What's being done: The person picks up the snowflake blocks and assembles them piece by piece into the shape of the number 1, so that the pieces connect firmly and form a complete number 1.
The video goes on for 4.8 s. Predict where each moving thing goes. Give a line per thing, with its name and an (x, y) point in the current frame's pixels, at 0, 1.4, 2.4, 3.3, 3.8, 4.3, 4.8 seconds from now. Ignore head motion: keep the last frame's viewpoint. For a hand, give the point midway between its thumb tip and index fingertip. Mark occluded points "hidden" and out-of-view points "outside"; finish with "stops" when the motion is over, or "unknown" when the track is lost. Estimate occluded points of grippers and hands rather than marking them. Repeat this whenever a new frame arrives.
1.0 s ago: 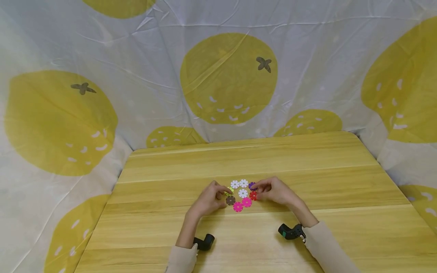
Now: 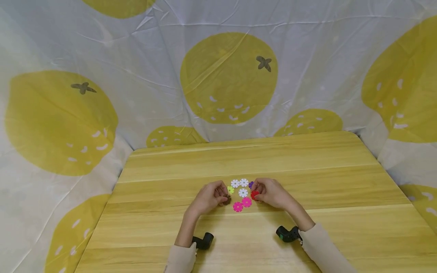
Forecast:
brown snowflake block: (227, 200) (236, 186) (237, 185) (237, 184) (238, 184) (236, 185) (232, 186)
red snowflake block: (255, 195) (243, 184) (245, 185) (244, 184) (244, 184) (243, 185) (240, 186)
left hand: (223, 198) (230, 187) (233, 186) (233, 185) (233, 184) (233, 184) (237, 186)
right hand: (250, 196) (239, 185) (240, 183) (240, 182) (239, 181) (238, 181) (237, 185)

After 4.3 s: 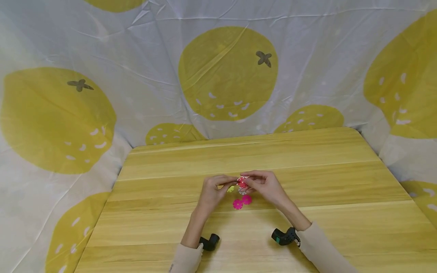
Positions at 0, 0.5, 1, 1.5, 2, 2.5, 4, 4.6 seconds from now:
brown snowflake block: (236, 183) (232, 184) (227, 183) (228, 186) (228, 185) (229, 183) (244, 208) (242, 202)
red snowflake block: (242, 183) (239, 184) (234, 185) (235, 188) (235, 188) (236, 185) (238, 205) (236, 202)
pink snowflake block: (247, 199) (247, 199) (247, 199) (247, 199) (248, 198) (245, 184) stops
left hand: (232, 182) (236, 184) (232, 185) (232, 189) (232, 189) (231, 185) (239, 209) (237, 203)
right hand: (238, 179) (237, 183) (243, 194) (242, 201) (243, 200) (241, 183) (240, 187) (241, 187)

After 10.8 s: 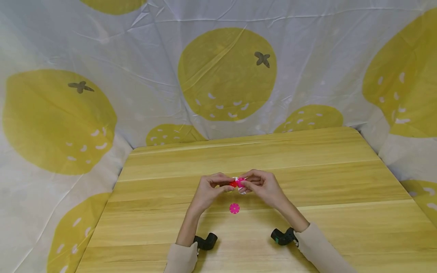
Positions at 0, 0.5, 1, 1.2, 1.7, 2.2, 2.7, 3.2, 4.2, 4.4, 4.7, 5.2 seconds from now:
brown snowflake block: hidden hidden hidden hidden (223, 186) (220, 187) (216, 184) stops
red snowflake block: (234, 184) (234, 185) (232, 183) (232, 183) (230, 184) (228, 184) (223, 182) stops
pink snowflake block: (240, 182) (240, 184) (239, 183) (238, 183) (237, 186) (235, 184) (230, 182) (227, 181) (228, 184) stops
pink snowflake block: (234, 208) (234, 208) (234, 208) (234, 208) (234, 208) (234, 208) (234, 208) (234, 208) (238, 186) stops
right hand: (236, 182) (235, 183) (234, 182) (235, 182) (234, 183) (234, 183) (231, 205) (230, 209) (235, 185) stops

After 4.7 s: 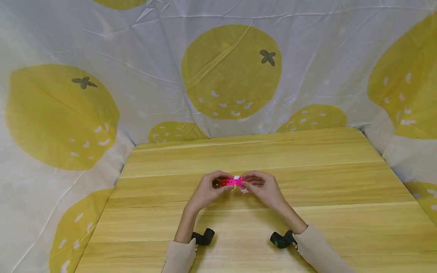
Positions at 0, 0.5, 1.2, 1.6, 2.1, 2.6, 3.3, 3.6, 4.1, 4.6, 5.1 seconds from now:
pink snowflake block: (231, 182) (231, 184) (232, 184) (234, 184) (231, 185) (228, 186) (222, 184) stops
pink snowflake block: (240, 183) (238, 184) (238, 185) (241, 186) (238, 185) (235, 186) (229, 184) stops
white snowflake block: (244, 190) (244, 190) (244, 190) (244, 190) (244, 190) (244, 190) (245, 188) (245, 190) (240, 184) stops
right hand: (236, 181) (236, 184) (236, 183) (238, 183) (236, 183) (239, 182) (240, 189) (240, 191) (236, 184) stops

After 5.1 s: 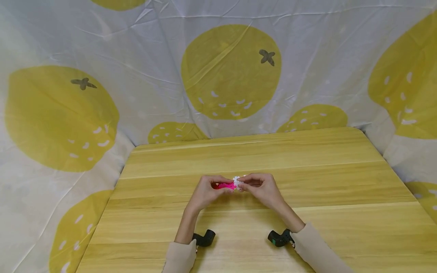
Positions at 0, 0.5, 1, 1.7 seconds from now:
right hand: (234, 184) (234, 184) (235, 183) (240, 177)

